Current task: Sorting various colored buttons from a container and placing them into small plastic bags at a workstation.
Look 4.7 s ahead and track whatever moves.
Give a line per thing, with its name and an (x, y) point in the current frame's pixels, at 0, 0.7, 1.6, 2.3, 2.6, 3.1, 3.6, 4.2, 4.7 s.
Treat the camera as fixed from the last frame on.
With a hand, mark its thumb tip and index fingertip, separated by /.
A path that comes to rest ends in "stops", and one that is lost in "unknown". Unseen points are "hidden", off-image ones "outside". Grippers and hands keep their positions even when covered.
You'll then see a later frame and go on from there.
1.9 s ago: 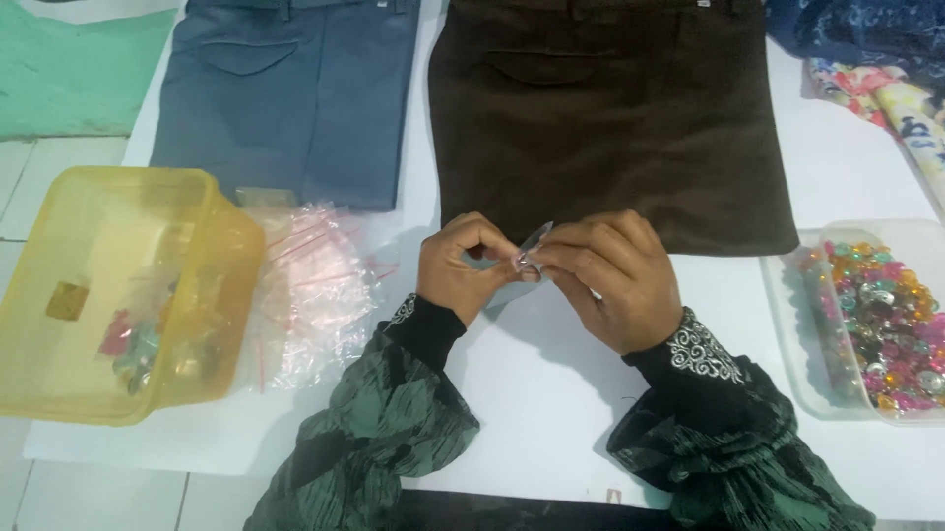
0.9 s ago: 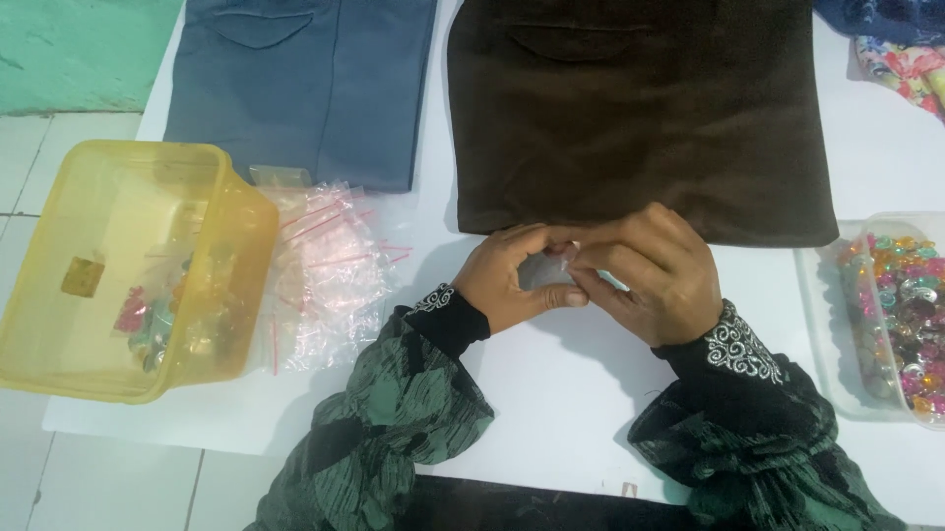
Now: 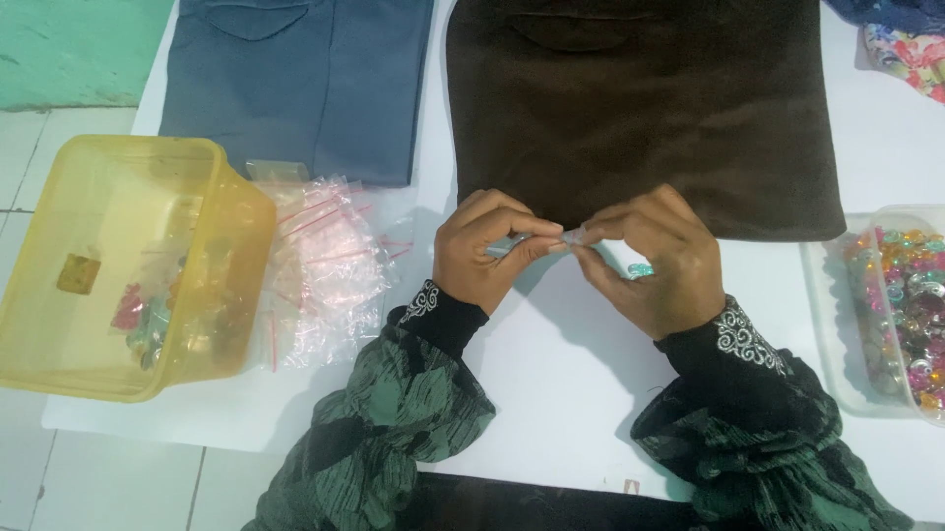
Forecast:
small clear zip bag: (567, 239) (568, 242) (547, 247) (544, 254) (559, 273) stops
bunch of teal buttons: (639, 270) (639, 270) (639, 270) (639, 270) (630, 290) (613, 301) (580, 316) (603, 310) (619, 306)
left hand: (561, 234)/(561, 229) (558, 232)/(562, 230) (566, 266)/(564, 218) (588, 269)/(572, 248) (597, 292)/(583, 266) (590, 303)/(587, 275) (600, 302)/(591, 273) (588, 292)/(583, 264) (594, 300)/(590, 267)
right hand: (574, 240)/(578, 239) (564, 259)/(574, 240) (552, 267)/(552, 253) (688, 317)/(682, 251) (642, 316)/(622, 292) (658, 276)/(640, 268) (594, 269)/(576, 254) (632, 301)/(619, 292) (656, 262)/(639, 244)

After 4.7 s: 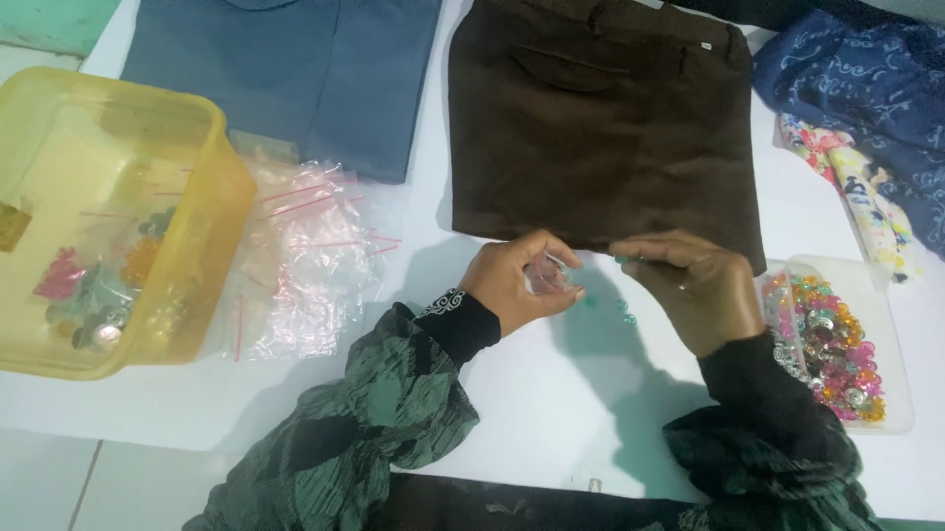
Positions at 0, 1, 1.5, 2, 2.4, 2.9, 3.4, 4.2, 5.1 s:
small clear zip bag: (546, 274) (541, 271) (546, 274) (544, 273) (561, 247) (586, 255) (574, 257) (573, 271) (600, 253)
bunch of teal buttons: (608, 295) hidden hidden hidden (559, 269) (588, 270) (595, 246) (594, 263) (610, 261)
left hand: (573, 296)/(572, 267) (572, 290)/(566, 261) (574, 295)/(570, 266) (574, 294)/(567, 265) (582, 288)/(573, 235) (578, 261)/(584, 249) (596, 281)/(581, 249) (573, 236)/(584, 243) (591, 301)/(580, 271)
right hand: (629, 266)/(617, 249) (617, 332)/(597, 304) (627, 309)/(619, 302) (576, 258)/(567, 252) (594, 248)/(601, 236) (617, 240)/(614, 235) (599, 254)/(602, 257) (589, 269)/(587, 268) (609, 253)/(604, 253)

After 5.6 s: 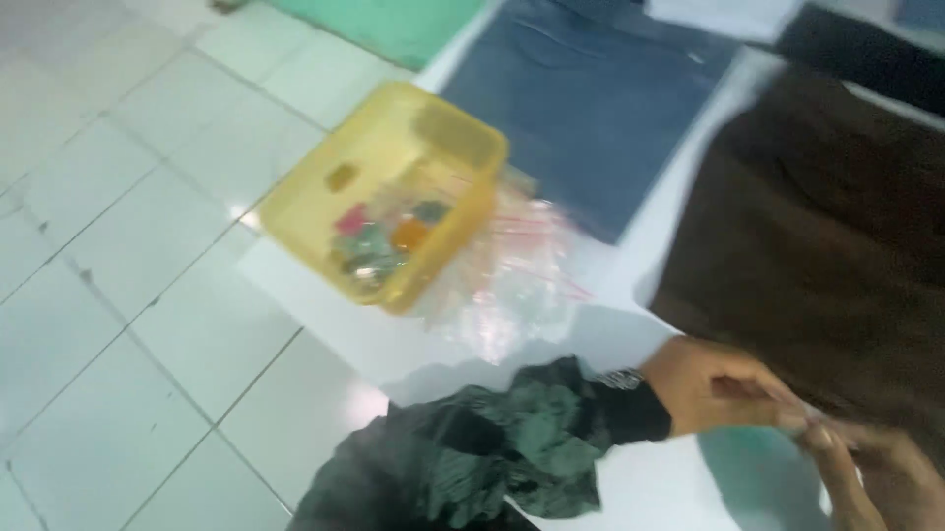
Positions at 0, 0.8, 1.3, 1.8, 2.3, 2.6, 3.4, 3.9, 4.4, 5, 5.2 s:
small clear zip bag: (805, 419) (544, 304) (450, 218) hidden hidden hidden hidden hidden hidden hidden hidden
bunch of teal buttons: (704, 402) (540, 345) (452, 227) hidden hidden hidden hidden hidden hidden hidden hidden
left hand: (787, 418)/(794, 405) (516, 328)/(530, 239) (445, 207)/(437, 142) (431, 214)/(438, 209) (827, 459)/(866, 431) outside outside outside outside outside outside
right hand: (815, 422)/(812, 432) (581, 275)/(602, 273) (443, 178)/(440, 134) (553, 388)/(553, 370) outside outside outside outside outside outside outside

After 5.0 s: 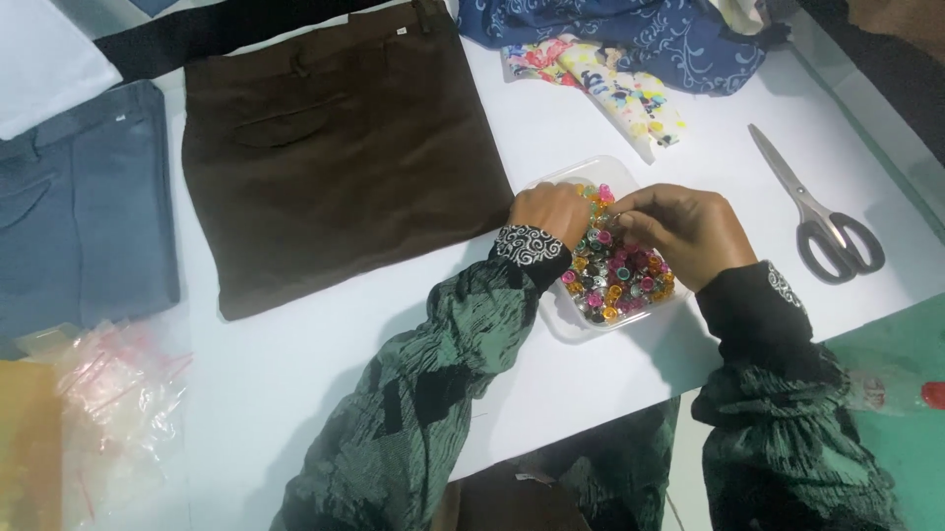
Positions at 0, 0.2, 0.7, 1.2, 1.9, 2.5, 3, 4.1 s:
left hand: (566, 223)/(562, 220) (580, 211)/(573, 217) (603, 242)/(601, 239) (615, 262)/(604, 262) (590, 221)/(595, 222) (587, 252)/(578, 250) (619, 223)/(588, 241) (595, 279)/(590, 284)
right hand: (618, 220)/(610, 212) (621, 215)/(613, 208) (624, 220)/(616, 212) (660, 218)/(654, 216) (604, 264)/(603, 252) (661, 202)/(653, 223) (629, 281)/(624, 274) (630, 266)/(624, 257)

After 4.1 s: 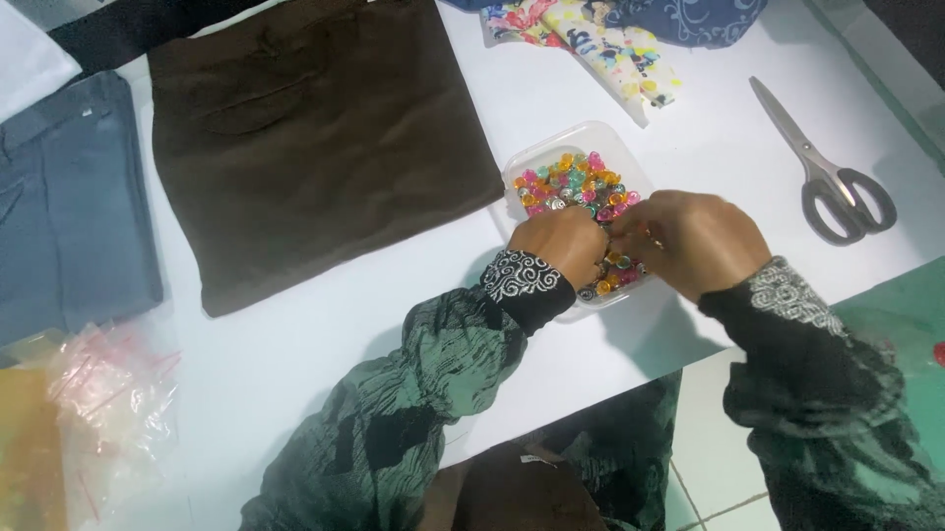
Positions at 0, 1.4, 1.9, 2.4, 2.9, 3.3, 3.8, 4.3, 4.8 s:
bunch of silver buttons: hidden (298, 347) (238, 391) (235, 382) (236, 388) (283, 374) (318, 358) stops
orange button: hidden (427, 307) (250, 374) (229, 381) (248, 369) (266, 367) (314, 368) hidden hidden
left hand: (585, 257)/(580, 263) (291, 356)/(289, 358) (235, 387)/(228, 388) (246, 406)/(209, 367) (263, 414)/(220, 356) (291, 385)/(279, 347) (282, 383)/(241, 334) (549, 268)/(573, 249) (582, 227)/(586, 230)
right hand: (619, 243)/(613, 234) (448, 315)/(439, 302) (270, 371)/(259, 360) (254, 375)/(242, 355) (263, 369)/(257, 363) (280, 370)/(275, 362) (324, 375)/(315, 363) (616, 224)/(599, 215) (618, 249)/(606, 239)

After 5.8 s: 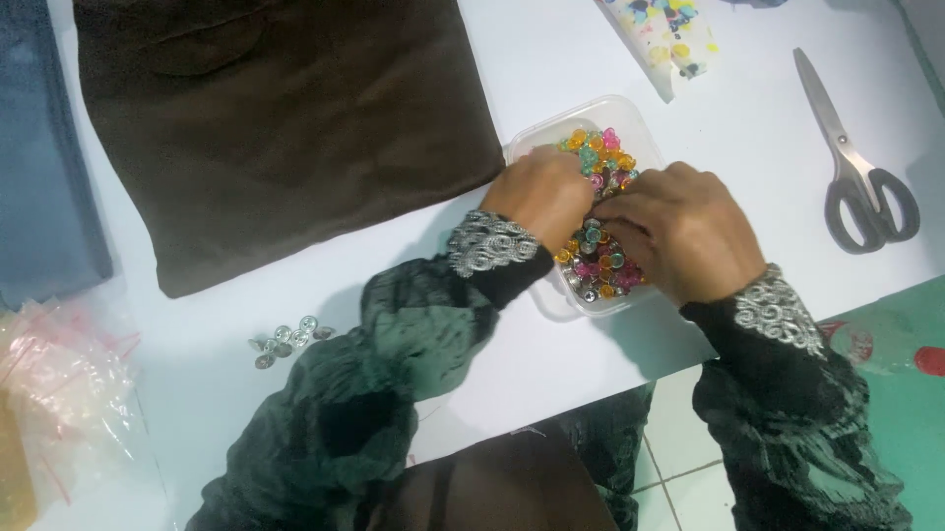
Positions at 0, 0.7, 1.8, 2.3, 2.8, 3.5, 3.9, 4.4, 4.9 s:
bunch of silver buttons: (288, 339) (288, 339) (288, 339) (288, 339) (260, 331) (223, 331) stops
few silver buttons: hidden hidden (283, 314) (281, 318) (289, 293) hidden hidden (292, 298) (324, 276)
left hand: (552, 202)/(556, 208) (590, 195)/(574, 184) (251, 316)/(258, 298) (253, 313)/(250, 294) (259, 377)/(228, 340) (231, 297)/(232, 283) (237, 296)/(238, 289) (273, 309)/(266, 290) (237, 296)/(239, 301)
right hand: (606, 221)/(600, 213) (598, 229)/(607, 215) (292, 321)/(269, 305) (295, 318)/(273, 306) (292, 344)/(279, 317) (302, 304)/(276, 286) (295, 317)/(279, 293) (305, 320)/(289, 306) (321, 290)/(304, 261)

